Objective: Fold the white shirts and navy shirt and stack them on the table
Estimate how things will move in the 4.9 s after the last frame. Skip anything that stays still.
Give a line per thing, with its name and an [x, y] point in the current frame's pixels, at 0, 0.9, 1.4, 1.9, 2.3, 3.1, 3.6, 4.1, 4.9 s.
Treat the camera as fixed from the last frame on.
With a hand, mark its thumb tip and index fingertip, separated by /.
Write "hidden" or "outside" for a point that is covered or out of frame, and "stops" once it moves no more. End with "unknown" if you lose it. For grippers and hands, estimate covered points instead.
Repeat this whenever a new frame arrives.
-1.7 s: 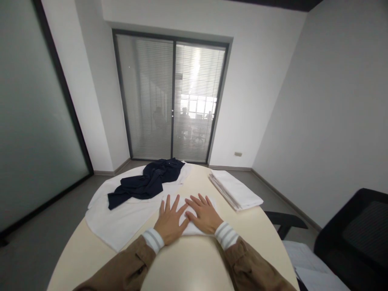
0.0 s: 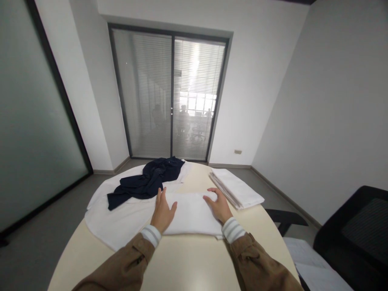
folded white shirt: [190, 213] [195, 212] [209, 186] [235, 176] [235, 179] stops
navy shirt: [146, 180] [146, 180] [146, 180] [146, 180] [146, 180] [146, 180] [145, 180] [164, 194] [173, 201]
left hand: [175, 201]/[166, 188] [174, 195]/[170, 189] [177, 205]/[176, 197] [178, 212]/[181, 203] [178, 213]/[181, 204] [172, 205]/[173, 197] [154, 195]/[153, 187] [180, 216]/[190, 201] [183, 203]/[174, 194]
right hand: [206, 196]/[208, 191] [215, 207]/[210, 197] [227, 184]/[226, 179] [244, 183]/[245, 180] [245, 185]/[263, 183] [219, 176]/[222, 174] [207, 194]/[204, 190] [194, 213]/[192, 194] [194, 201]/[197, 204]

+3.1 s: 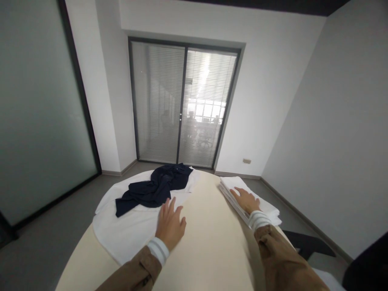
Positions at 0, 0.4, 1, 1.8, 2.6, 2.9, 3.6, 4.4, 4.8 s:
navy shirt: [154, 188] [154, 188] [174, 207] [183, 215] [189, 222] [187, 225] [185, 226] [185, 229] [186, 230]
left hand: [181, 219]/[182, 209] [162, 205]/[162, 196] [190, 233]/[202, 217] [195, 219]/[184, 207] [164, 202]/[165, 204] [174, 209]/[173, 203] [147, 196]/[138, 188] [145, 195]/[143, 192] [170, 214]/[171, 194]
right hand: [231, 190]/[235, 188] [220, 210]/[216, 204] [205, 230]/[203, 208] [206, 217]/[209, 221] unknown

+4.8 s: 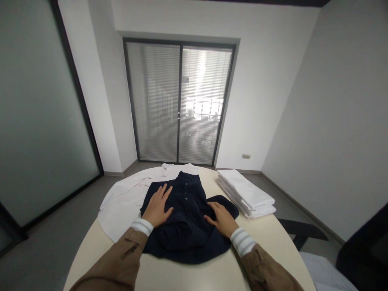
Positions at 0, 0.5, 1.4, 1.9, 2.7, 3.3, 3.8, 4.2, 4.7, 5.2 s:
navy shirt: [185, 220] [186, 220] [185, 219] [185, 220] [184, 217] [183, 216] [186, 213] [186, 210] [187, 212] [193, 223]
left hand: [170, 206]/[170, 187] [171, 207]/[168, 207] [171, 210]/[172, 203] [171, 211]/[177, 204] [171, 209]/[177, 205] [163, 205]/[163, 189] [186, 224]/[186, 215] [170, 198]/[170, 200] [181, 215]/[178, 207] [183, 216]/[176, 225]
right hand: [205, 215]/[206, 203] [204, 214]/[212, 200] [202, 204]/[208, 188] [209, 196]/[208, 192] [198, 188]/[202, 189] [200, 184]/[201, 177] [205, 215]/[206, 214] [207, 216]/[209, 204] [197, 244]/[195, 236] [223, 209]/[223, 220]

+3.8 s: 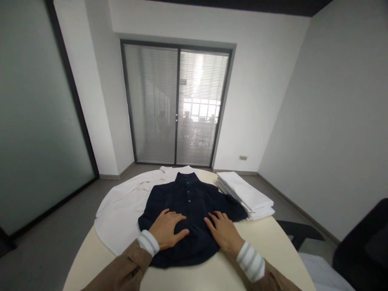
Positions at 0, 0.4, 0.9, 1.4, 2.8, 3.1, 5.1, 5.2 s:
navy shirt: [187, 218] [187, 215] [188, 217] [194, 228] [199, 238] [199, 238] [186, 228] [184, 226]
left hand: [188, 229]/[187, 220] [171, 203]/[170, 204] [182, 221]/[179, 212] [184, 221]/[177, 231] [166, 280]/[183, 226] outside/[187, 283] unknown
right hand: [206, 220]/[207, 218] [208, 220]/[210, 208] [199, 250]/[197, 241] [224, 213]/[225, 225] outside/[225, 230] [260, 287]/[226, 229] [214, 192]/[213, 189] [212, 189]/[212, 187]

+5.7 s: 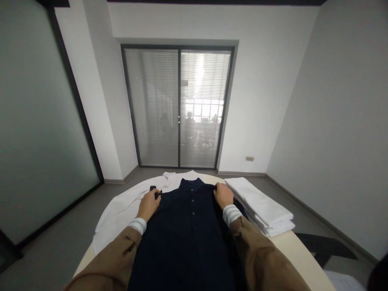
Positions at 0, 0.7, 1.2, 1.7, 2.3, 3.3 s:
navy shirt: [189, 238] [190, 246] [201, 261] [201, 260] [200, 263] [203, 259]
left hand: [159, 196]/[159, 193] [179, 234]/[177, 211] [180, 237]/[180, 220] [175, 249]/[178, 223] [192, 278]/[192, 255] [202, 277]/[201, 276]
right hand: [217, 189]/[216, 188] [207, 214]/[212, 204] outside outside [206, 284]/[198, 245] outside

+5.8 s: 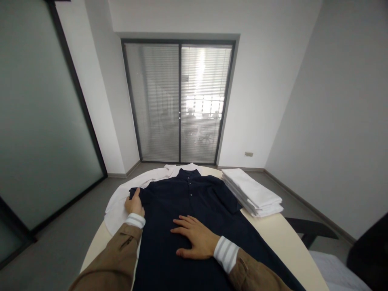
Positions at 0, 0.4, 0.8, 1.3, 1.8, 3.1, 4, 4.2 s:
navy shirt: [193, 229] [195, 228] [195, 228] [197, 230] [193, 231] [190, 224] stops
left hand: [145, 187]/[141, 186] [169, 202]/[167, 201] [169, 200]/[171, 192] [177, 211]/[175, 197] [193, 209]/[188, 196] [201, 219]/[205, 205] [201, 220]/[211, 208] [201, 220]/[211, 208]
right hand: [178, 260]/[171, 231] [178, 258]/[171, 231] [178, 258]/[170, 231] [169, 255]/[166, 231] [206, 206]/[203, 207] [221, 186]/[219, 184] [219, 182]/[219, 183] [218, 181]/[220, 181]

